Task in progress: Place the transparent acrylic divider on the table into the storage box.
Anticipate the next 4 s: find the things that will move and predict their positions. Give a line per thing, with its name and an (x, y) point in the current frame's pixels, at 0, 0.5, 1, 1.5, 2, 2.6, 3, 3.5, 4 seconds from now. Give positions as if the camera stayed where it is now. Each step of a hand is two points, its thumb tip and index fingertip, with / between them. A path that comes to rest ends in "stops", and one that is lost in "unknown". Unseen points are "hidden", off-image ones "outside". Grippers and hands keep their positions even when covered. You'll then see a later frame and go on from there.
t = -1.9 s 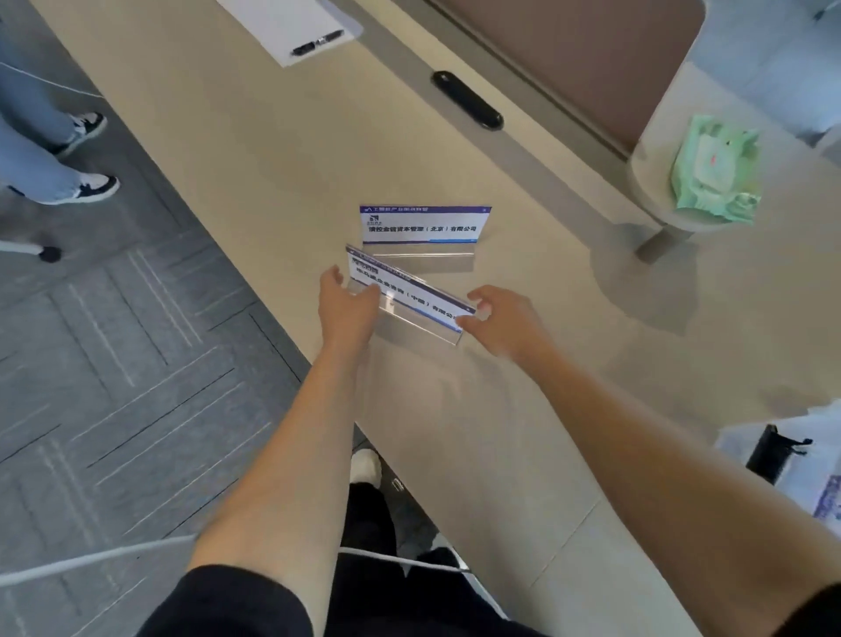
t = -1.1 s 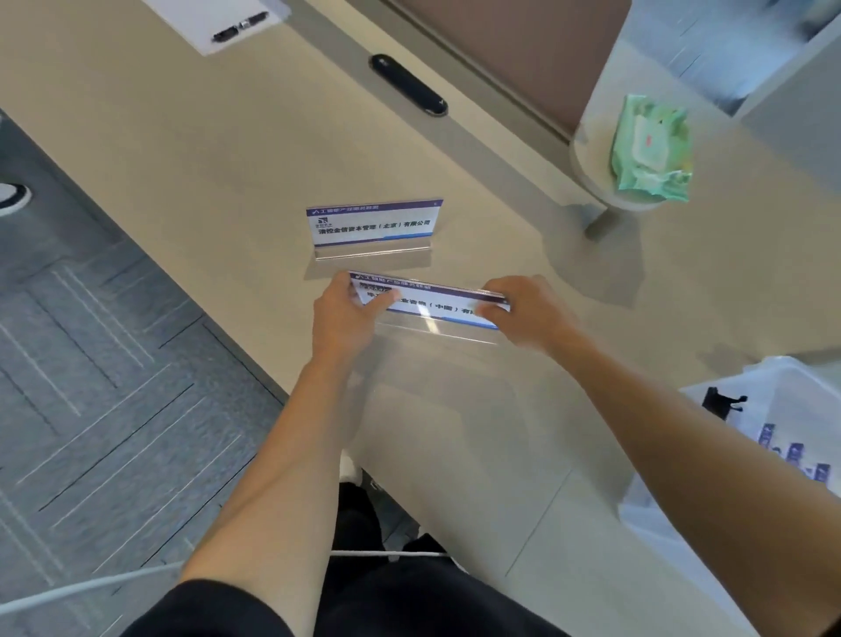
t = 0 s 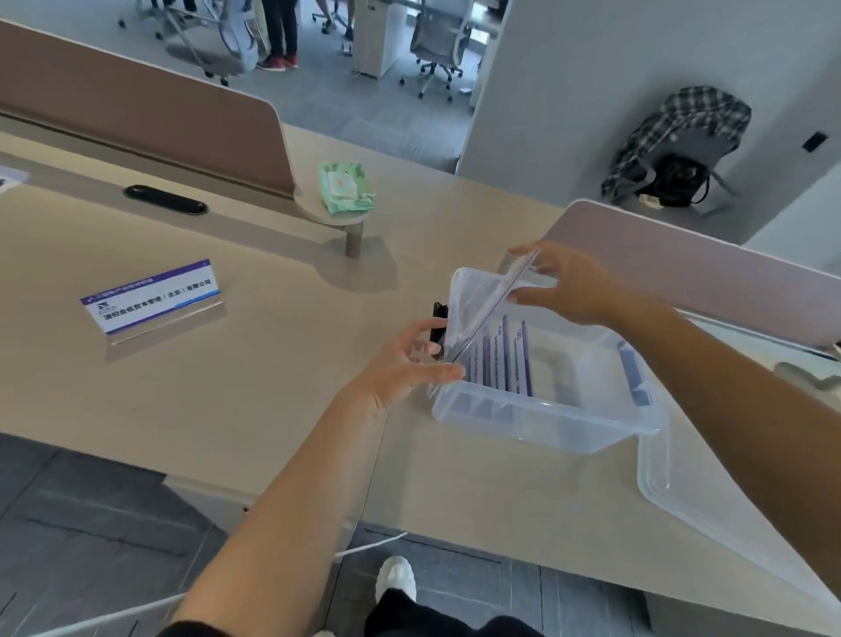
acrylic name sign with purple and white card: (489, 309) (624, 302) (631, 310) (581, 348) (552, 366) stops
left hand: (462, 379)/(453, 327) (608, 354)/(579, 326) (627, 367)/(601, 318) (481, 357)/(486, 336) (478, 347)/(460, 308) (479, 344)/(457, 306) (477, 344)/(456, 307) (478, 343)/(457, 306) (472, 327)/(450, 307)
right hand: (504, 298)/(505, 253) (622, 252)/(617, 239) (616, 264)/(607, 266) (566, 310)/(562, 313) (541, 333)/(538, 334) (545, 343)/(538, 349) (543, 340)/(534, 348) (546, 339)/(535, 348) (559, 315)/(556, 316)

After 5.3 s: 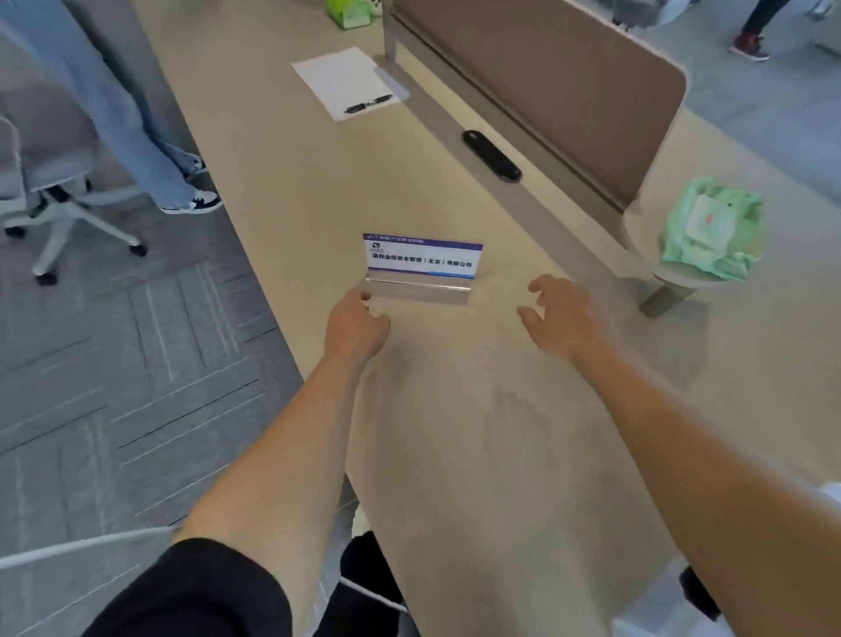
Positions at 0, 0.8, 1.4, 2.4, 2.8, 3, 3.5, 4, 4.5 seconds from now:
acrylic name sign with purple and white card: (422, 261) (428, 256) (585, 323) outside hidden hidden outside outside outside
left hand: (384, 315)/(367, 295) (399, 260)/(378, 262) (544, 346)/(489, 354) outside unknown
right hand: (522, 306)/(532, 289) (470, 255)/(470, 252) (646, 265)/(689, 243) outside unknown

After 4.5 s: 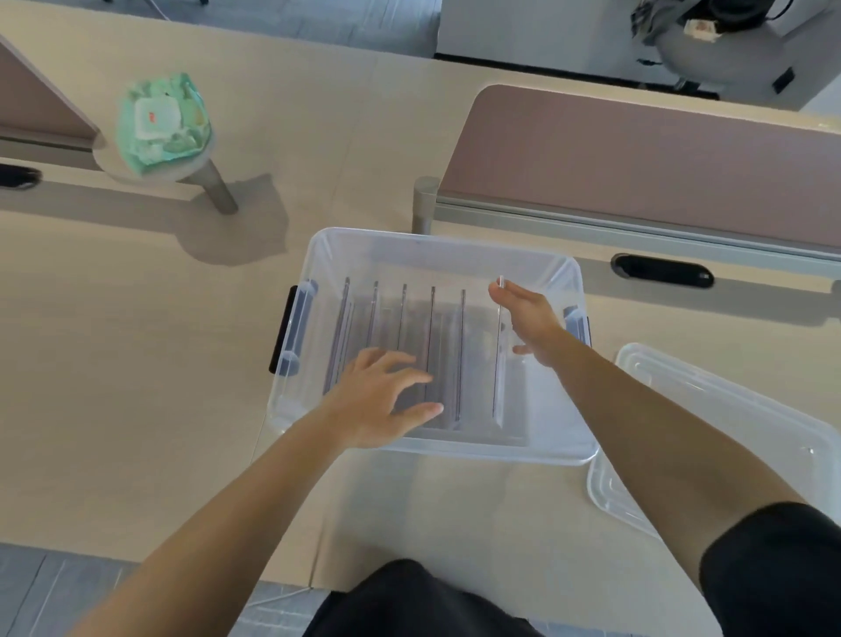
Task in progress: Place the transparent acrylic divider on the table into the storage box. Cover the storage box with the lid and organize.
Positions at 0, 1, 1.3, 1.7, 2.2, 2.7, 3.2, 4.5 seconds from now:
clear plastic box lid: (729, 453) (729, 453) (729, 453) (729, 453) (729, 453) (729, 453) (729, 453) (674, 467)
left hand: (438, 405)/(430, 375) (420, 398)/(408, 389) (419, 399)/(407, 391) (418, 397)/(406, 391) (412, 394)/(405, 391) (414, 395)/(406, 388) (414, 395)/(405, 390) (693, 453)/(652, 375)
right hand: (489, 284)/(498, 280) (513, 368)/(511, 307) (506, 377)/(504, 312) (490, 387)/(493, 316) (482, 387)/(488, 317) (479, 383)/(486, 314) (482, 385)/(488, 312) (810, 481)/(827, 427)

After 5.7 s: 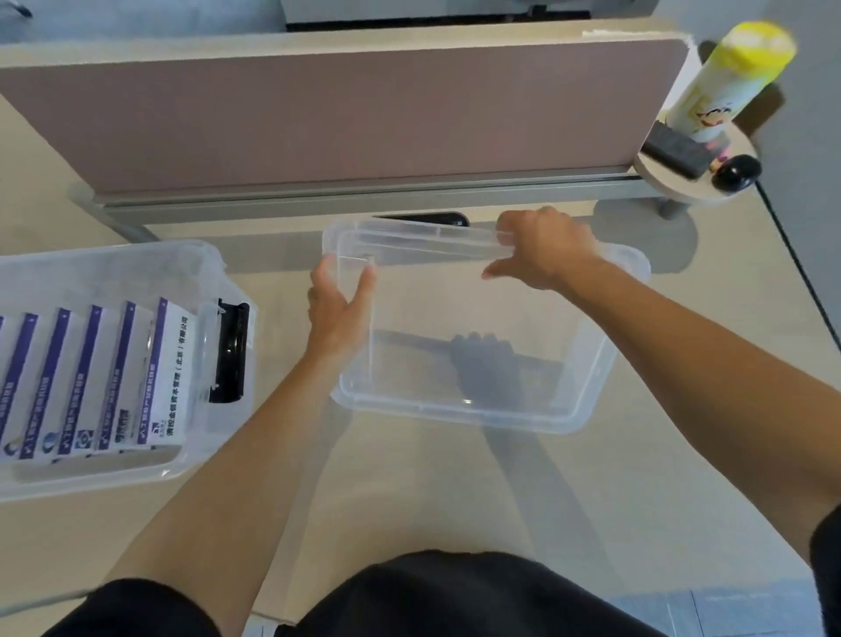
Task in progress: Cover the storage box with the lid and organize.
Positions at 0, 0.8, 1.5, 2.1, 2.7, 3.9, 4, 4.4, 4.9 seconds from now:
clear plastic box lid: (476, 326) (454, 413) (465, 437) (468, 429) (468, 398) outside outside (16, 392) (40, 385)
left hand: (375, 269)/(331, 255) (319, 393)/(306, 408) (361, 482)/(315, 482) (399, 415)/(361, 399) (358, 399)/(331, 370) outside outside outside outside
right hand: (481, 270)/(507, 240) (453, 471)/(479, 445) (544, 459)/(571, 435) (575, 406)/(592, 420) (591, 366)/(608, 358) (37, 413)/(107, 317) (56, 402)/(126, 311) (91, 395)/(164, 327) (105, 379)/(172, 324)

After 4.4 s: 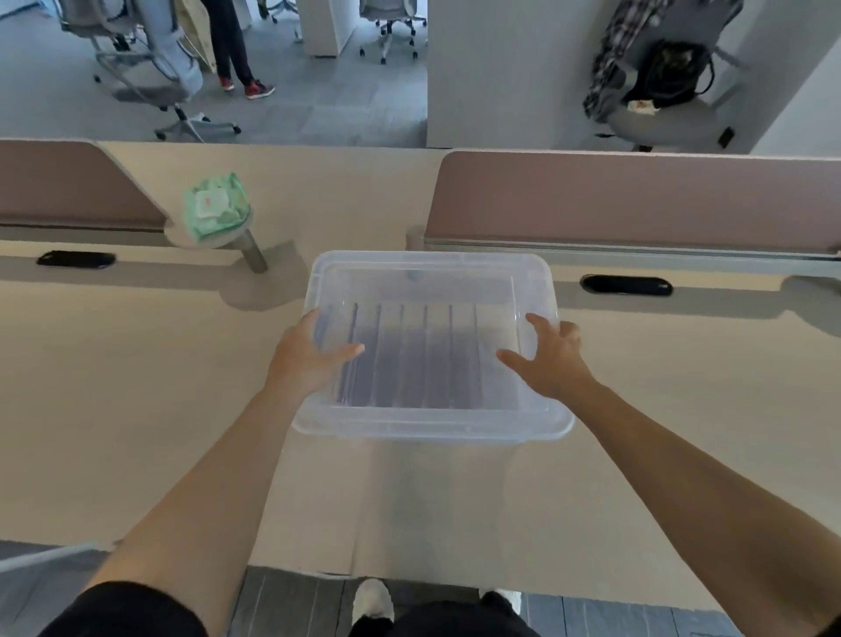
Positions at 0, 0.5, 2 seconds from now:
left hand: (364, 343)/(319, 309) (362, 340)/(325, 312) (424, 336)/(403, 296)
right hand: (497, 350)/(532, 314) (494, 343)/(530, 314) (440, 333)/(447, 299)

